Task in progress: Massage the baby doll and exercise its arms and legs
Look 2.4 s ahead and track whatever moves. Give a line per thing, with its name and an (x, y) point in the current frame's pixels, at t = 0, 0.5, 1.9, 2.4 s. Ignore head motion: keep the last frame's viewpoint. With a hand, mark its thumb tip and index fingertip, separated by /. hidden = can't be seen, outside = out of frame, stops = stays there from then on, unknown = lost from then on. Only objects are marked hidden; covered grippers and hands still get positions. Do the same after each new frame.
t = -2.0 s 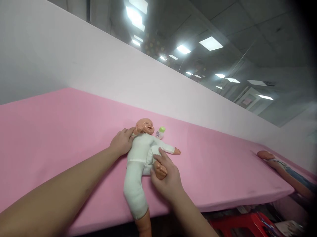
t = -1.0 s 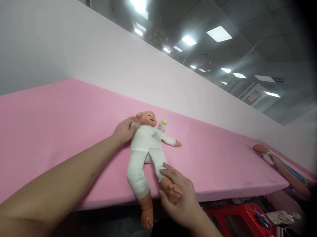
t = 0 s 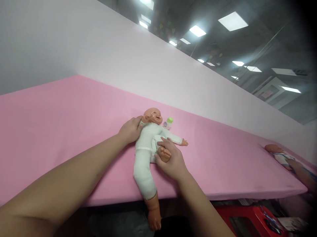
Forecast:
left hand: (143, 124)/(144, 118) (131, 118)/(130, 118) (144, 129)/(149, 123) (129, 118)/(125, 115)
right hand: (158, 156)/(157, 145) (172, 200)/(170, 179) (153, 150)/(153, 139) (167, 182)/(169, 163)

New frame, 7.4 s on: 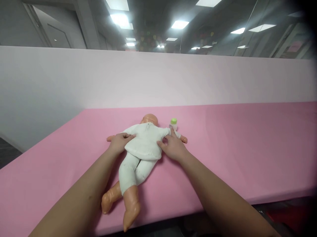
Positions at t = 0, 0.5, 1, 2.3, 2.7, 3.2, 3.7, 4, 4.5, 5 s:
baby doll with white cloth body: (145, 144) (147, 142) (151, 139) (150, 142) (153, 142) (150, 149) (150, 149) stops
left hand: (134, 135)/(131, 138) (144, 141)/(137, 128) (148, 162)/(148, 134) (148, 145)/(145, 151) (149, 146)/(153, 145) (147, 145)/(144, 151) (148, 145)/(149, 146) (146, 145)/(144, 151) (146, 143)/(148, 140) (146, 145)/(148, 140)
right hand: (158, 141)/(162, 142) (144, 160)/(151, 136) (159, 159)/(156, 134) (155, 146)/(156, 150) (154, 145)/(156, 149) (154, 146)/(154, 150) (152, 145)/(153, 146) (154, 146)/(156, 150) (155, 145)/(154, 140) (155, 145)/(152, 140)

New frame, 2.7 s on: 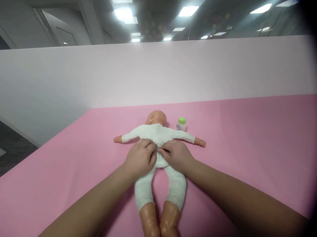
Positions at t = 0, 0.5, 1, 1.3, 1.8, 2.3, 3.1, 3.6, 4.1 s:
baby doll with white cloth body: (158, 146) (155, 154) stops
left hand: (154, 151)/(158, 149) (151, 150)/(149, 156) (152, 150)/(154, 150) (151, 150)/(149, 157) (151, 148)/(153, 144) (151, 149)/(153, 144) (152, 151)/(153, 135) (153, 148)/(150, 135) (152, 141)/(146, 142)
right hand: (160, 149)/(162, 154) (160, 151)/(160, 155) (158, 150)/(158, 150) (159, 150)/(162, 156) (161, 149)/(159, 143) (160, 150)/(157, 144) (159, 151)/(159, 136) (160, 149)/(161, 136) (158, 145)/(163, 137)

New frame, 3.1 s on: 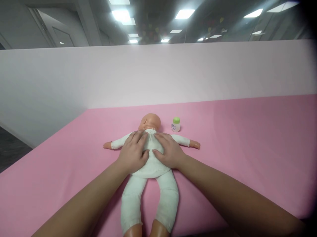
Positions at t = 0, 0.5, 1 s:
left hand: (147, 150)/(148, 134) (148, 147)/(146, 135) (147, 140)/(141, 142)

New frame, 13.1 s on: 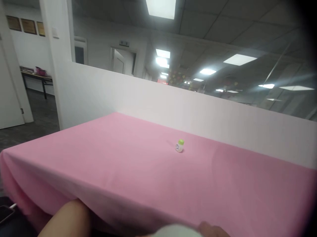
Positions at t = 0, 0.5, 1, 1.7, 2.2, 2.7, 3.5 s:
baby doll with white cloth body: hidden hidden (162, 179) (155, 158) (155, 160) (156, 161) (155, 164)

